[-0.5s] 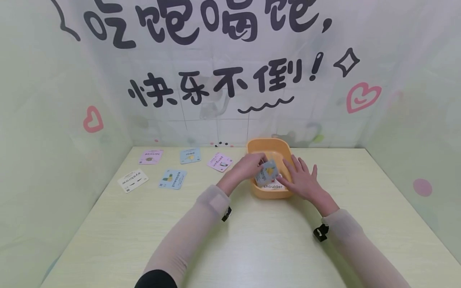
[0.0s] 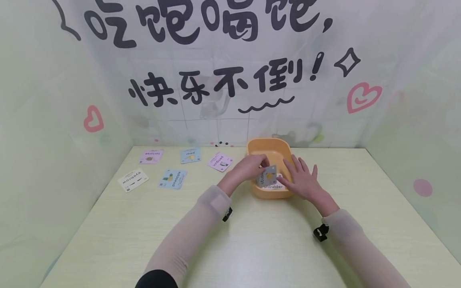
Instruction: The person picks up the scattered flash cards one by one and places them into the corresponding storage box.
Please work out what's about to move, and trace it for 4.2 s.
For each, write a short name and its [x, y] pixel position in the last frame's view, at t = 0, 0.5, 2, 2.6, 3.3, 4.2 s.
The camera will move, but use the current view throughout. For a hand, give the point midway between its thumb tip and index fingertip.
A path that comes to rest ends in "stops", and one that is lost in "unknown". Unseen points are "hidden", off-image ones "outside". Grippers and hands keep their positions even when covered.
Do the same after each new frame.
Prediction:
left hand: [261, 169] [262, 171] [258, 166] [243, 152] [221, 151] [212, 153]

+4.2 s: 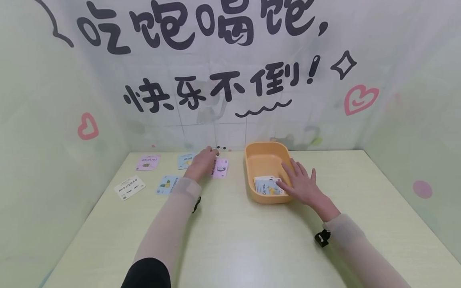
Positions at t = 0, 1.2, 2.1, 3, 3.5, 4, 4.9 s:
pink penguin flash card: [219, 168] [229, 150] [250, 151] [263, 165] [262, 172] [266, 181] [269, 187]
left hand: [210, 157] [214, 144] [235, 144] [250, 158] [253, 164] [256, 168] [252, 168]

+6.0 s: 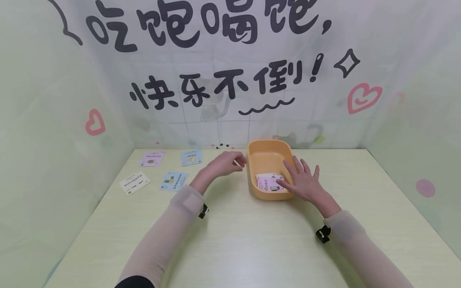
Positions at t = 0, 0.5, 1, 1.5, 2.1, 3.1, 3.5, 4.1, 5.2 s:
left hand: [238, 166] [225, 168] [212, 169] [198, 169] [184, 171] [168, 182] [166, 182] [167, 180] [170, 172]

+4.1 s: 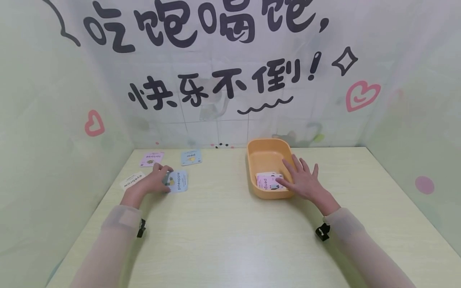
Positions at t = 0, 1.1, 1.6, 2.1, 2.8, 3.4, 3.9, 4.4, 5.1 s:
blue pineapple flash card: [176, 181] [181, 178] [189, 175] [200, 173] [211, 170] [223, 165] [232, 162] [240, 161] [252, 161]
left hand: [167, 180] [169, 172] [177, 169] [187, 168] [199, 165] [211, 159] [220, 156] [228, 155] [240, 156]

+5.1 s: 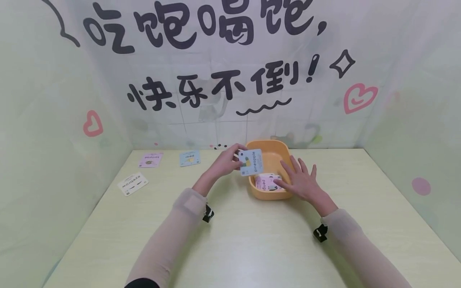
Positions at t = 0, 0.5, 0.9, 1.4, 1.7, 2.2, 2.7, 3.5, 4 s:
blue pineapple flash card: [251, 162] [256, 163] [259, 162] [262, 166] [264, 168] [266, 177] [268, 180] stops
left hand: [239, 157] [245, 157] [248, 157] [251, 159] [253, 159] [259, 168] [259, 171] [256, 170] [251, 168]

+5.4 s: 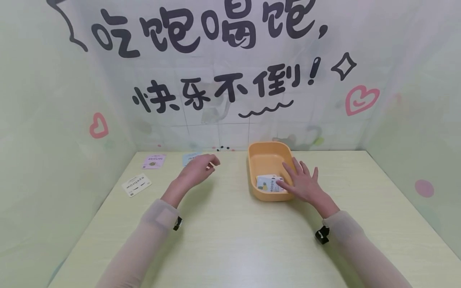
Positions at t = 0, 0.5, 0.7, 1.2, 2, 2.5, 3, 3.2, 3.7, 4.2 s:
left hand: [210, 167] [193, 168] [185, 168] [168, 169] [146, 171] [138, 174] [136, 177] [135, 179] [130, 182] [122, 186]

